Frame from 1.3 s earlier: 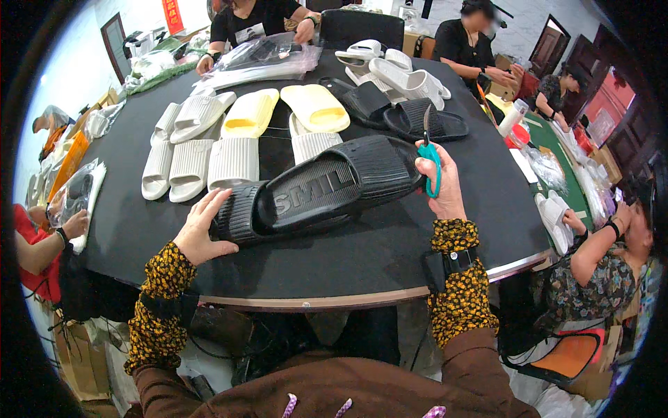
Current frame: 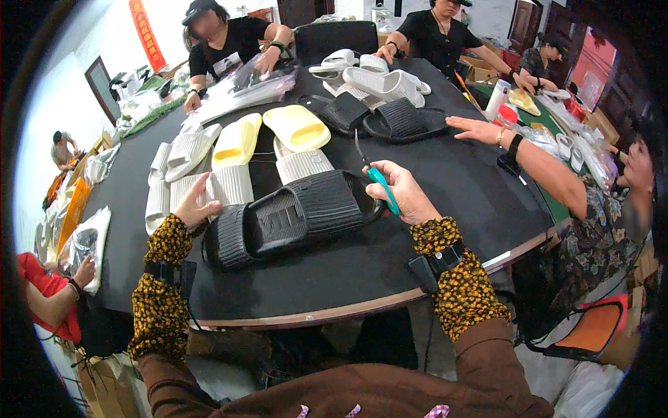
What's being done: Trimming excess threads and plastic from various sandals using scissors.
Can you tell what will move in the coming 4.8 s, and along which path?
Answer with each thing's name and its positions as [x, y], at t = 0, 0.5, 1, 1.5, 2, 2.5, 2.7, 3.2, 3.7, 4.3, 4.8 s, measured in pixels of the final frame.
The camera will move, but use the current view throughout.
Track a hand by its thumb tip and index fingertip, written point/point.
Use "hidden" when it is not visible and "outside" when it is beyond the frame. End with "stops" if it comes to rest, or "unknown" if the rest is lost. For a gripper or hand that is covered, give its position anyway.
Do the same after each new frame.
teal-handled scissors: [376, 180] [431, 151] [450, 149] [383, 167] [400, 159] [404, 152] [403, 149] [397, 161] [408, 158] [408, 164] [397, 159]
nested pair of black sandals: [292, 216] [333, 171] [349, 138] [306, 144] [328, 144] [415, 137] [437, 135] [469, 155] [476, 151] stops
yellow sandal: [237, 141] [254, 132] [260, 125] [258, 144] [283, 110] [329, 110] [346, 107] [368, 111] [380, 113] stops
yellow sandal: [296, 126] [297, 127] [300, 109] [318, 114] [359, 113] [351, 96] [363, 95] [396, 95] stops
light grey ribbed sandal: [230, 190] [265, 161] [297, 180] [287, 180] [350, 179] [386, 153] [403, 142] [432, 140] stops
light grey ribbed sandal: [302, 165] [335, 204] [358, 177] [358, 156] [378, 149] [440, 136] [455, 131] [480, 135] hidden hidden hidden
left hand: [218, 204]/[209, 173] [244, 174]/[244, 162] [247, 152]/[255, 156] [247, 132]/[245, 135] [287, 123]/[291, 124] [370, 115]/[348, 109] [389, 110]/[376, 111] [411, 116]/[396, 115] [314, 133]/[306, 126] [187, 181]/[179, 169] [190, 180]/[183, 169]
right hand: [367, 190]/[365, 173] [422, 152]/[417, 135] [441, 146]/[440, 135] [374, 167]/[378, 156] [392, 158]/[394, 147] [397, 153]/[400, 137] [397, 151]/[399, 136] [387, 161]/[390, 142] [398, 155]/[401, 144] [397, 159]/[401, 147] [387, 160]/[391, 149]

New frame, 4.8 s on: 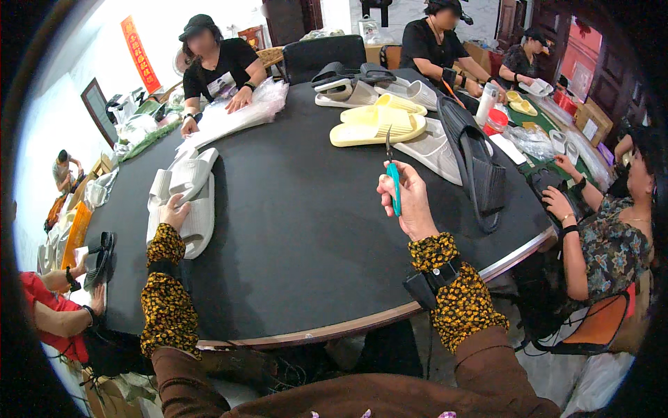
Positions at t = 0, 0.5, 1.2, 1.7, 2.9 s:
teal-handled scissors: [392, 176] [393, 176] [394, 174] [403, 177] [414, 154]
white ribbed sandal: [196, 217] [263, 209] [363, 218] [347, 232] [347, 232]
white ribbed sandal: [192, 173] [233, 170] [331, 167] [317, 170] [317, 170]
white ribbed sandal: [157, 222] [188, 232] [267, 226] [264, 235] [264, 235]
white ribbed sandal: [160, 188] [182, 187] [261, 171] [252, 175] [252, 175]
left hand: [189, 204]/[182, 193] [249, 200]/[242, 185] [352, 244]/[351, 204] [257, 306]/[254, 293] outside
right hand: [382, 177]/[386, 166] [382, 176]/[386, 164] [384, 175]/[387, 164] [395, 170]/[393, 160] [403, 149]/[400, 147]

